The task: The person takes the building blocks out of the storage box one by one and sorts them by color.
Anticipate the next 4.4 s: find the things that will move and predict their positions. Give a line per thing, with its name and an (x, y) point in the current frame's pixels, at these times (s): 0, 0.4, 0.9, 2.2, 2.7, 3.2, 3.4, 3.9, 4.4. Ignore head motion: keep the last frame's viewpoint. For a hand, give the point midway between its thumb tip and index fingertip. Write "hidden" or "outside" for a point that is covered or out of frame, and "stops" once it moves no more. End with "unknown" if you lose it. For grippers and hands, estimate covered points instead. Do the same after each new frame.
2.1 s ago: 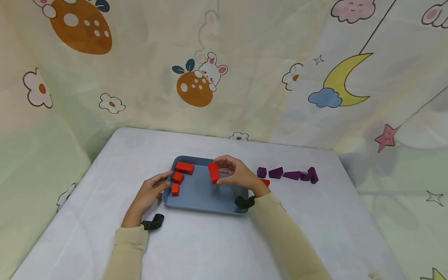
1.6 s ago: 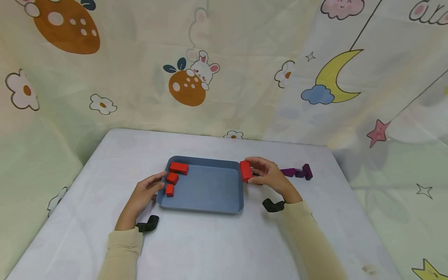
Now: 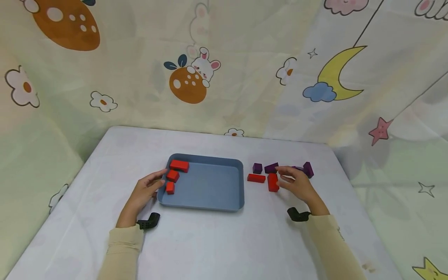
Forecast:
red arch block: (180, 166) (180, 166) (180, 166) (179, 165) (194, 162) (224, 164) (239, 166) (278, 171) (290, 177)
right hand: (278, 176) (253, 168) (217, 159) (185, 166) (199, 161) (232, 164) (247, 165) (285, 170) (297, 177)

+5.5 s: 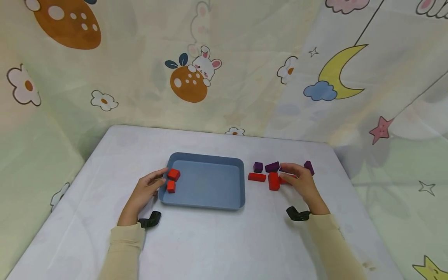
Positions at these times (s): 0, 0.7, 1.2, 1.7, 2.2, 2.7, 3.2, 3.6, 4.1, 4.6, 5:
red cube: (174, 174) (174, 174) (174, 174) (174, 174) (173, 174) (176, 173) (199, 164) (230, 162) (272, 166) (303, 174) (305, 182)
right hand: (283, 170) (238, 163) (208, 165) (185, 168) (175, 173) (177, 174) (199, 164) (231, 162) (274, 166) (306, 174) (309, 181)

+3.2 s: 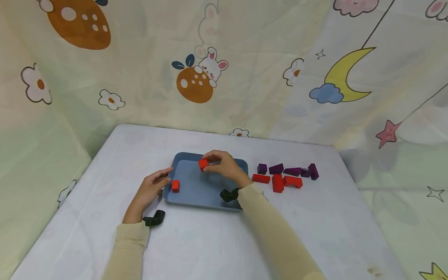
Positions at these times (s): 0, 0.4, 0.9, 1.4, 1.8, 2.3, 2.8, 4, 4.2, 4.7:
red cube: (204, 164) (235, 163) (277, 168) (308, 176) (310, 184) stops
right hand: (204, 164) (235, 163) (279, 168) (311, 176) (314, 184) (314, 182) (286, 175) (210, 173) (201, 176) (179, 185)

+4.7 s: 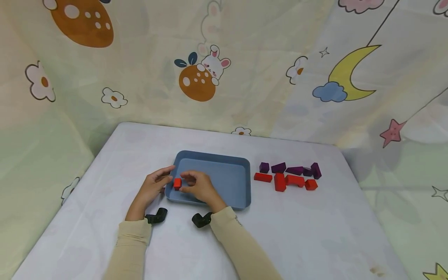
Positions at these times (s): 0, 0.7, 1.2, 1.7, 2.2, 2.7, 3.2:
small red block: (178, 184) (189, 180) (217, 174) (255, 173) (299, 172) (322, 178) (321, 184)
right hand: (181, 183) (188, 181) (218, 175) (258, 173) (303, 172) (327, 177) (326, 183)

